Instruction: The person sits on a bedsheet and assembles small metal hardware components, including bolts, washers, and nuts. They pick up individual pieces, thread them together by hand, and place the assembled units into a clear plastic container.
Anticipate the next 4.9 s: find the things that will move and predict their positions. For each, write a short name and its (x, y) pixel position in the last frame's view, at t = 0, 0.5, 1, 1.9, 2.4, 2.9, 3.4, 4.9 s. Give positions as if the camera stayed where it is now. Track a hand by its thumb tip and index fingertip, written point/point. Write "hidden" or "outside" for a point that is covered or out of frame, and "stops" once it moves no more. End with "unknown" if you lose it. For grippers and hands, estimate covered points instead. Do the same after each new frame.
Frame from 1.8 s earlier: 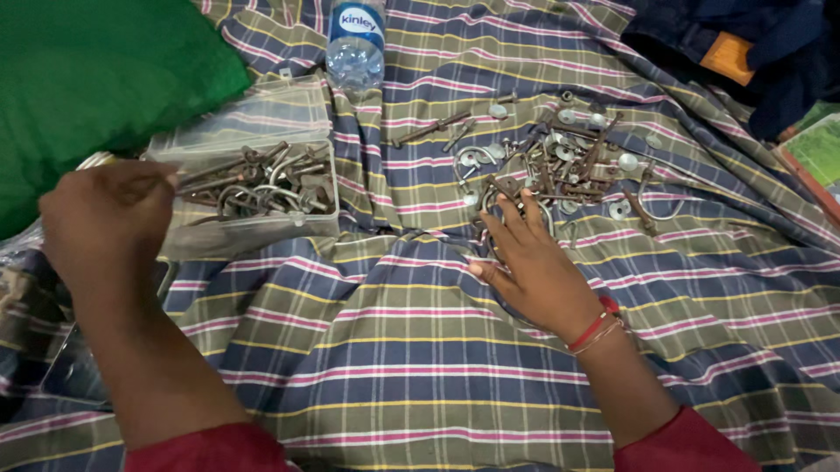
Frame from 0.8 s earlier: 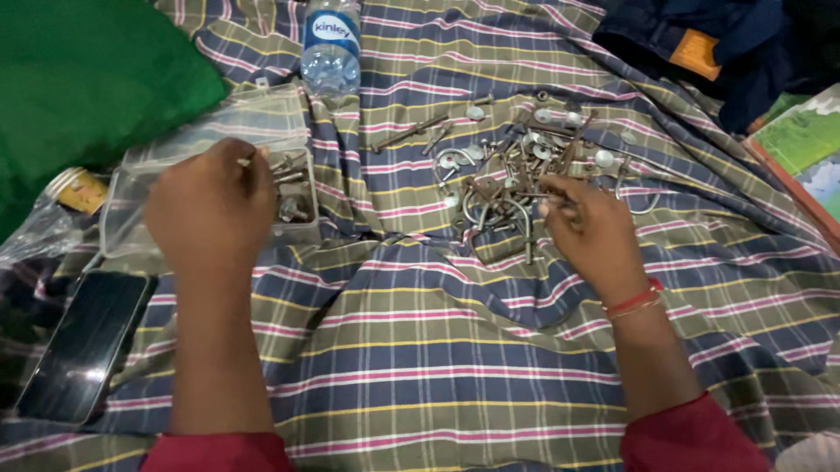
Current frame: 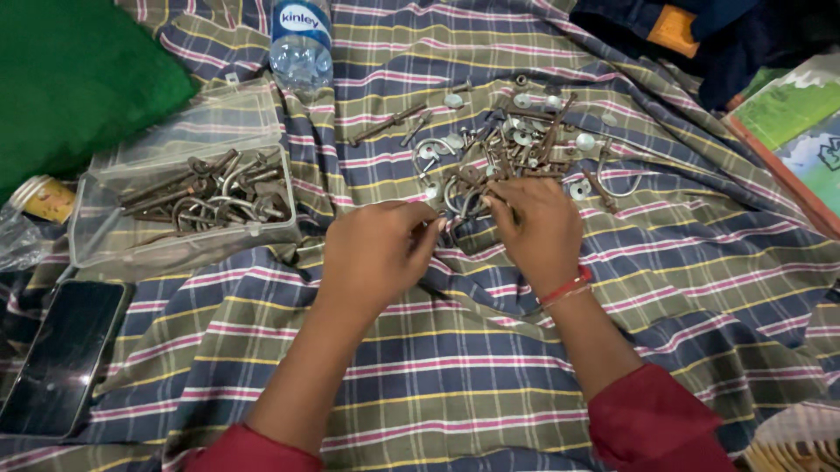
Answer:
curved metal hook bolt: (472, 201) (466, 204) (470, 224) (470, 229) (458, 228) (472, 227) (464, 228) (461, 226)
small metal nut: (430, 223) (438, 222) (444, 231) (444, 230) (443, 227) (447, 226) stops
left hand: (439, 224)/(432, 224) (430, 226)/(448, 213) (423, 235)/(434, 222) (428, 227)/(436, 217) (423, 224)/(435, 213) (424, 226)/(435, 213) (429, 227)/(440, 215) (419, 228)/(440, 208)
right hand: (490, 200)/(492, 185) (492, 205)/(485, 189) (462, 236)/(475, 220) (460, 238)/(478, 220) (457, 236)/(477, 234) (461, 235)/(469, 214) (464, 225)/(470, 227) (477, 201)/(456, 232)

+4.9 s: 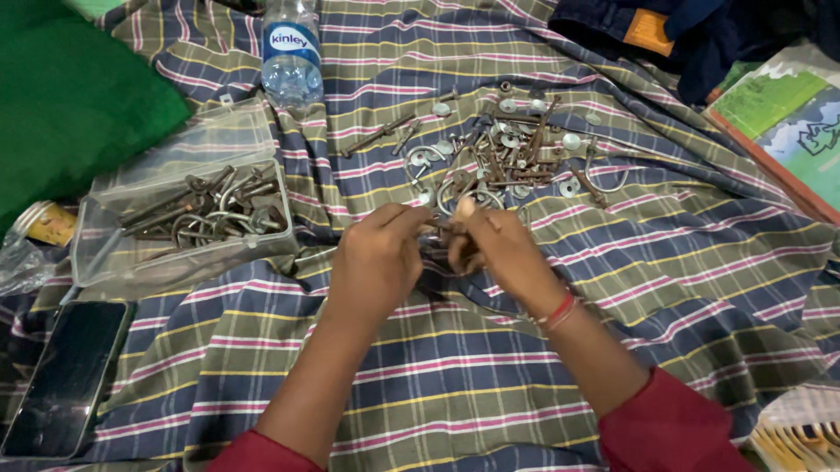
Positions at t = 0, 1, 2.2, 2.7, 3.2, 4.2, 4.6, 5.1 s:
right hand: (463, 204)/(446, 235) (456, 221)/(460, 239) (455, 222)/(455, 242) (452, 218)/(456, 247) (447, 242)/(458, 231) (448, 242)/(451, 211) (453, 221)/(445, 242) (450, 236)/(449, 215)

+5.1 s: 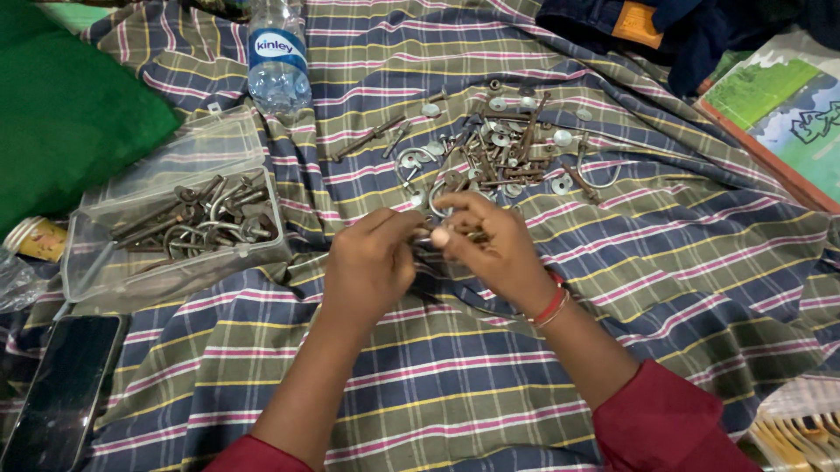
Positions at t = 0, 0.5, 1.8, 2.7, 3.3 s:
right hand: (444, 239)/(442, 217) (444, 240)/(446, 223) (438, 244)/(444, 224) (437, 242)/(451, 233) (439, 244)/(443, 223)

